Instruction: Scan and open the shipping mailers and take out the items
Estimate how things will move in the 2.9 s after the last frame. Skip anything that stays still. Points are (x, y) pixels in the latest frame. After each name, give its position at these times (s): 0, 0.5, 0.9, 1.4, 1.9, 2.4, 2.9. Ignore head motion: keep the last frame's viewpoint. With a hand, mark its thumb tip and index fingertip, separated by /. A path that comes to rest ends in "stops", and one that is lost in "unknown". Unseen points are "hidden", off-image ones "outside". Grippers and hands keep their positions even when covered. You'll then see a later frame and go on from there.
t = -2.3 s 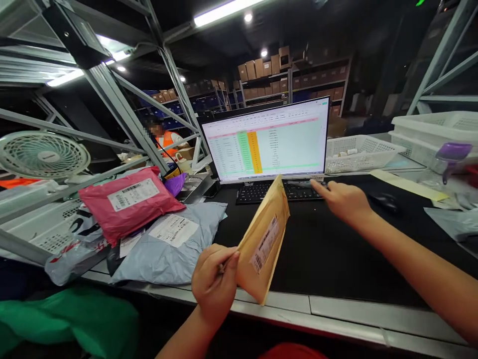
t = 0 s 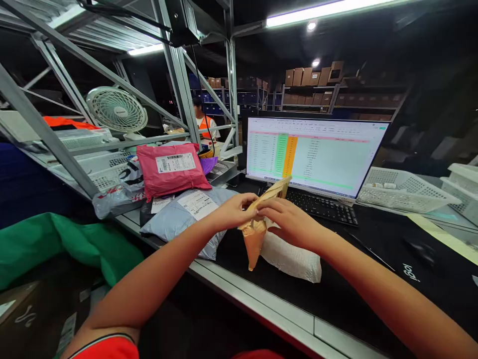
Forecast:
yellow padded mailer: (261, 224) (251, 240) (302, 245) (310, 256) (287, 270) stops
flat tan cardboard envelope: hidden (273, 214) (306, 209) (355, 208) (377, 215) (300, 257) (283, 243)
left hand: (261, 214)/(262, 211) (237, 234)/(240, 236) (265, 228)/(267, 226) (267, 224)/(263, 226) (249, 230)/(249, 225) (287, 247)/(290, 245) (275, 242)/(276, 243)
right hand: (269, 230)/(257, 218) (277, 217)/(282, 217) (316, 195)/(319, 199) (354, 204)/(351, 202) (425, 233)/(418, 222) (329, 309)/(319, 316) outside

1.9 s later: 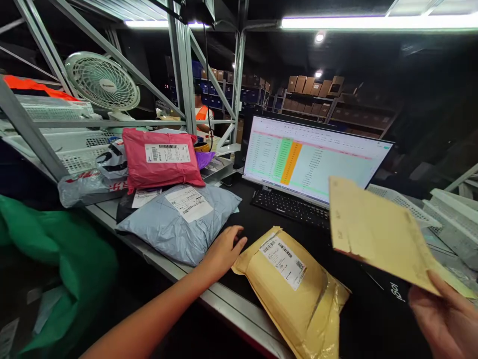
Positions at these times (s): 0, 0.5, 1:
flat tan cardboard envelope: (379, 235) (298, 273) (281, 256)
left hand: (245, 238)/(244, 232) (287, 262)/(287, 258) (275, 255)/(273, 255)
right hand: (431, 261)/(419, 247) (328, 336)/(313, 339) outside

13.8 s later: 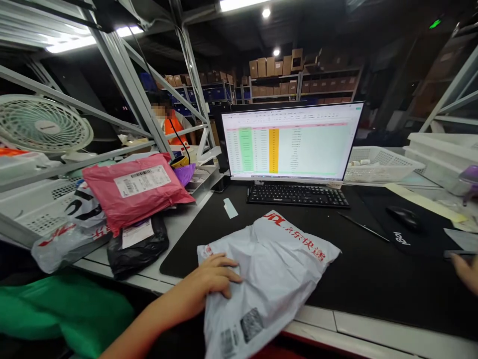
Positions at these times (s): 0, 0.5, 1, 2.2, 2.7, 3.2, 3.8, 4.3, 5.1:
gray plastic mailer with red lettering: (261, 279) (256, 257) (255, 268) (270, 276) (275, 288) (271, 291) (289, 284) (292, 268) (294, 266)
black computer mouse: (404, 217) (414, 208) (402, 213) (403, 212) (398, 217) stops
left hand: (228, 292)/(236, 301) (230, 269)/(234, 248) (234, 266)/(241, 265) (249, 270)/(257, 267) (254, 270)/(260, 276) (262, 312)/(259, 302) (244, 291)/(238, 296) (310, 348)/(303, 303) (235, 291)/(215, 298)

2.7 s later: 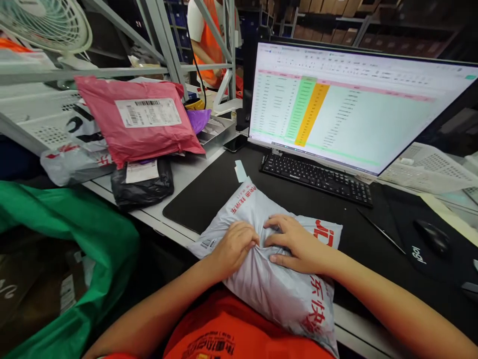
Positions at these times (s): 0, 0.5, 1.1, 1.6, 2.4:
gray plastic mailer with red lettering: (273, 264) (268, 267) (289, 267) (300, 256) (297, 249)
left hand: (254, 242)/(258, 249) (258, 289)/(253, 273) (241, 261)/(232, 262) (301, 336)/(301, 291) (232, 259)/(210, 258)
right hand: (269, 264)/(264, 250) (287, 288)/(297, 270) (341, 273)/(353, 276) (335, 296)/(355, 308) (372, 287)/(386, 289)

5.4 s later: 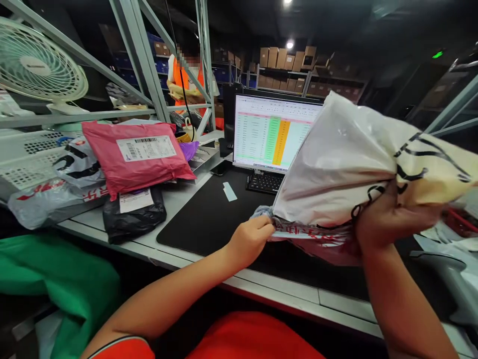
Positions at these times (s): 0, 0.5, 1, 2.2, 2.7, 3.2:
gray plastic mailer with red lettering: (306, 237) (269, 265) (264, 283) (261, 299) stops
white and yellow pouch with handwriting: (366, 170) (411, 150) (289, 246) (248, 237) stops
white and yellow pouch with barcode label: hidden (462, 172) (362, 276) (317, 270) stops
gray handheld barcode scanner: (448, 279) (448, 279) (448, 279) (448, 279) (452, 275) (421, 296)
left hand: (270, 231)/(276, 235) (217, 258)/(229, 256) (258, 276)/(265, 245) (233, 239)/(226, 238) (234, 250)/(231, 249) (235, 252)/(231, 253)
right hand: (378, 187)/(413, 176) (384, 204)/(378, 206) (322, 289)/(312, 261) (427, 286)/(430, 274) (438, 260)/(433, 276) (440, 328)/(426, 324)

